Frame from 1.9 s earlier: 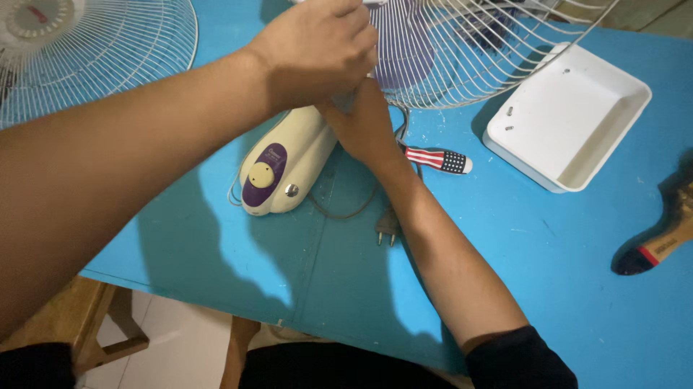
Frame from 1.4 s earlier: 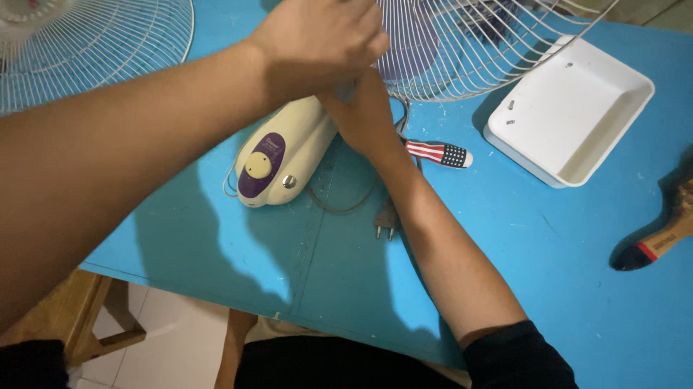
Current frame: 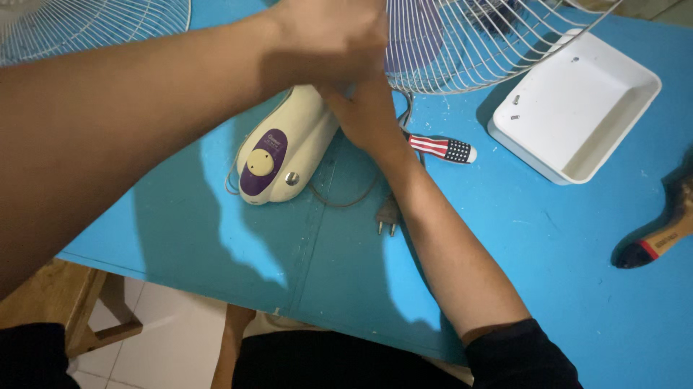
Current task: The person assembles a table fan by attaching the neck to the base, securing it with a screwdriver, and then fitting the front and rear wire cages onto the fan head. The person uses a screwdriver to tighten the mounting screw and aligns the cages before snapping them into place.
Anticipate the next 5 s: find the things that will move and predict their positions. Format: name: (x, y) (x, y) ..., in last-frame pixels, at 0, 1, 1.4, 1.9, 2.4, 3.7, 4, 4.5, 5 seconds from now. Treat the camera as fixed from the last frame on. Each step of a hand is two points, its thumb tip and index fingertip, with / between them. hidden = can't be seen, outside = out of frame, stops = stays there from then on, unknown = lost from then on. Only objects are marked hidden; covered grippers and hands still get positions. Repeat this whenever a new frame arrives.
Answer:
cream and purple fan base: (290, 140) (280, 142) (280, 142) (280, 142) (269, 120) (252, 122) (257, 121) (254, 161) (254, 178)
fan head with motor, rear cage and purple blades: (444, 32) (444, 32) (444, 32) (444, 32) outside outside outside outside outside
metal mounting bolt: hidden hidden (325, 75) (316, 68) (329, 54) (332, 49) (317, 47) (264, 56) (244, 63)
left hand: (345, 61)/(352, 42) (353, 81)/(362, 67) (310, 71)/(310, 51) (289, 56)/(284, 32) (291, 28)/(300, 11) (284, 3)/outside (281, 11)/outside (234, 37)/(254, 20) (239, 65)/(254, 41)
right hand: (319, 82)/(331, 47) (326, 92)/(332, 55) (339, 70)/(337, 56) (328, 80)/(322, 63) (337, 63)/(330, 47) (296, 48)/(326, 30) (285, 49)/outside (240, 63)/(266, 26) (226, 76)/(241, 42)

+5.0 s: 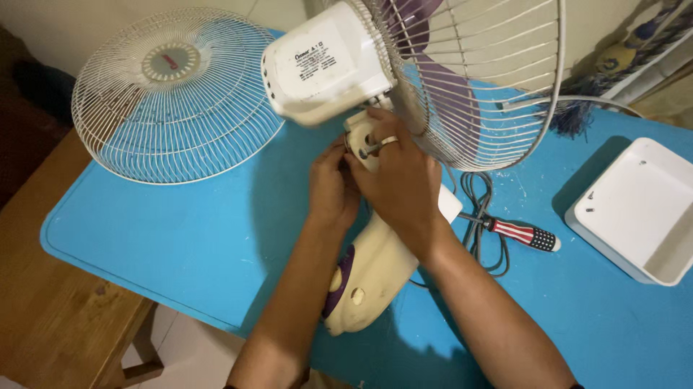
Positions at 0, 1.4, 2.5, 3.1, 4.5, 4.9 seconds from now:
cream and purple fan base: (381, 254) (410, 278) (415, 293) (509, 255) (492, 262) (492, 255)
fan head with motor, rear cage and purple blades: (390, 70) (315, 87) (315, 101) (325, 101) (325, 108) (325, 108)
metal mounting bolt: (368, 150) (356, 163) (408, 169) (429, 174) (415, 186) (412, 181)
left hand: (345, 145)/(360, 127) (338, 157)/(354, 149) (332, 160)/(351, 153) (335, 164)/(356, 159) (338, 218)/(305, 190) (368, 204)/(377, 211)
right hand: (348, 158)/(371, 136) (365, 190)/(374, 140) (379, 201)/(414, 168) (425, 186)/(423, 194) (411, 189)/(377, 208) (405, 187)/(388, 200)

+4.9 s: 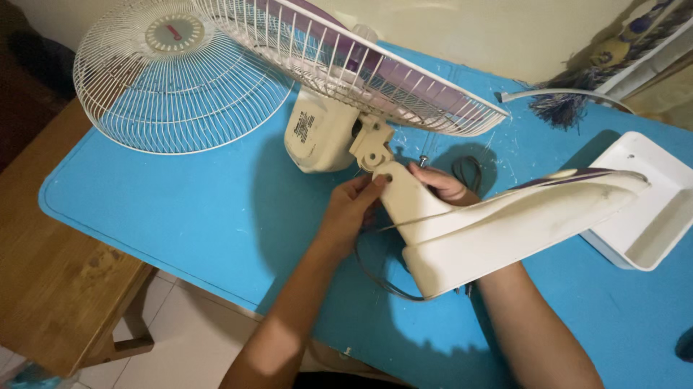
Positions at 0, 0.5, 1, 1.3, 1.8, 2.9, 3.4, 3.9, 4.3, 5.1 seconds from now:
cream and purple fan base: (500, 227) (521, 235) (513, 222) (510, 230) (536, 252) (496, 229) (517, 212) (484, 226) (508, 218) (491, 189)
metal mounting bolt: (423, 161) (486, 195) (577, 245) (568, 266) hidden hidden (580, 245) (553, 249) (565, 244) (552, 201)
left hand: (380, 182)/(388, 189) (390, 178)/(405, 179) (376, 178)/(393, 174) (373, 175)/(388, 168) (367, 168)/(378, 184) (361, 169)/(381, 167) (368, 168)/(372, 172) (370, 166)/(374, 170) (372, 173)/(377, 177) (391, 169)/(387, 164)
right hand: (416, 166)/(399, 178) (507, 160)/(462, 175) (550, 241)/(567, 216) (534, 261)/(561, 231) (558, 290)/(564, 244) (531, 248)/(553, 215) (567, 235)/(573, 207) (539, 236)/(541, 213) (553, 232)/(556, 211) (542, 195)/(538, 175)

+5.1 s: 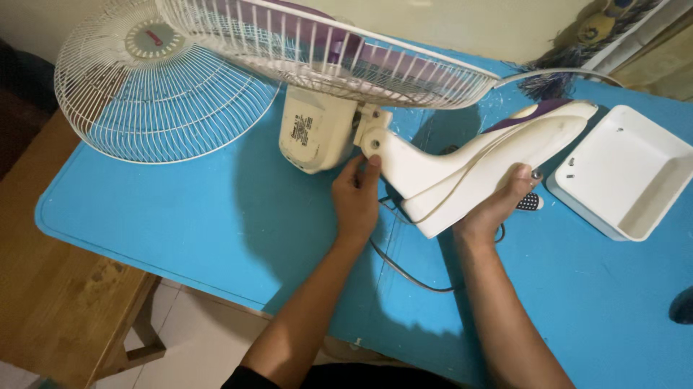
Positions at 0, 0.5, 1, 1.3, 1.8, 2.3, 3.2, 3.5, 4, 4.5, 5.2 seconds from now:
cream and purple fan base: (476, 171) (471, 168) (468, 160) (469, 159) (455, 161) (480, 157) (478, 157) (477, 155) (479, 152) (485, 156) (467, 166)
fan head with motor, rear cage and purple blades: (325, 78) (322, 76) (316, 66) (318, 66) (315, 65) (315, 67) (318, 64) (318, 66) (314, 68) (321, 66) (323, 67)
metal mounting bolt: (535, 178) (533, 173) (530, 169) (532, 173) (474, 161) (397, 145) (377, 132) (371, 128) (372, 128) (376, 129) hidden
left hand: (377, 159)/(374, 154) (383, 153)/(373, 155) (360, 143)/(373, 152) (385, 148)/(386, 156) (374, 145)/(379, 155) (366, 140)/(377, 142) (372, 144)/(379, 145) (374, 143)/(378, 142) (372, 138)/(378, 140) (365, 140)/(367, 152) (364, 138)/(376, 140)
right hand: (525, 173)/(521, 154) (528, 172)/(519, 151) (521, 166)/(531, 150) (530, 167)/(536, 151) (467, 158)/(464, 159) (395, 152)/(392, 134) (374, 142)/(378, 130) (373, 135)/(379, 127) (378, 135)/(375, 122) (379, 136)/(381, 127) (380, 132)/(390, 127)

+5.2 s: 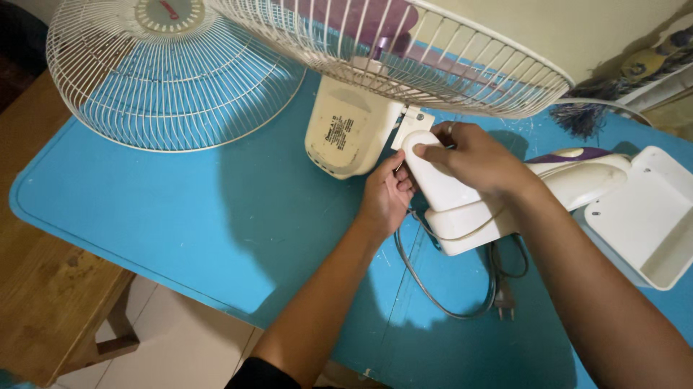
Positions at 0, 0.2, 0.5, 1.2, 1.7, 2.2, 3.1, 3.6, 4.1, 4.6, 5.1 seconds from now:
fan head with motor, rear cage and purple blades: (370, 73) (371, 71) (367, 72) (367, 72) (362, 74) (368, 81) (381, 82) (382, 83) (385, 81) (378, 80) (368, 79)
left hand: (397, 153)/(409, 157) (397, 154)/(406, 158) (394, 173)/(403, 154) (383, 164)/(393, 166) (388, 155)/(403, 147) (388, 161)/(403, 154) (388, 161)/(406, 152) stops
right hand: (419, 151)/(427, 145) (416, 147)/(422, 141) (412, 147)/(420, 143) (416, 149)/(431, 130) (415, 153)/(420, 145) (419, 155)/(425, 144) (423, 154)/(431, 139) stops

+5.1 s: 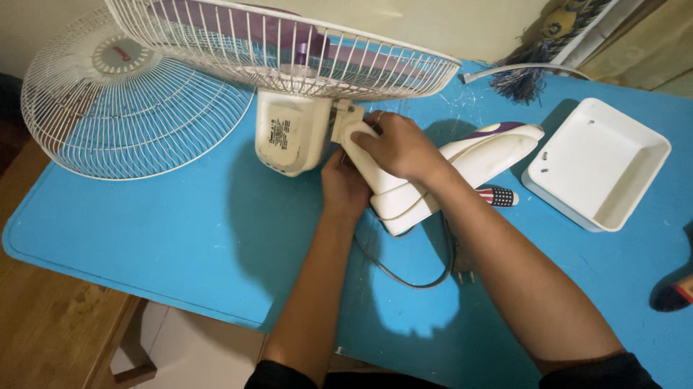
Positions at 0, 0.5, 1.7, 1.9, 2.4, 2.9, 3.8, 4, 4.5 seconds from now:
cream and purple fan base: (455, 168) (454, 167) (430, 170) (428, 171) (420, 184) (402, 182) (407, 193) (409, 187) (416, 192)
fan head with motor, rear cage and purple blades: (295, 78) (296, 77) (315, 87) (310, 81) (291, 83) (283, 80) stops
screwdriver with American flag handle: (489, 196) (489, 196) (498, 209) (538, 224) (455, 147) (364, 116) hidden hidden (332, 130)
left hand: (341, 145)/(358, 135) (339, 146)/(355, 135) (356, 133)/(361, 132) (353, 133)/(358, 129) (347, 137)/(351, 129) (336, 137)/(343, 128) (338, 139)/(346, 127) stops
right hand: (354, 136)/(367, 123) (358, 136)/(368, 120) (508, 225)/(508, 203) (556, 247)/(560, 219) (467, 152)/(496, 110) (353, 132)/(359, 90) (294, 137)/(285, 105) (307, 118)/(311, 85) (318, 126)/(317, 77)

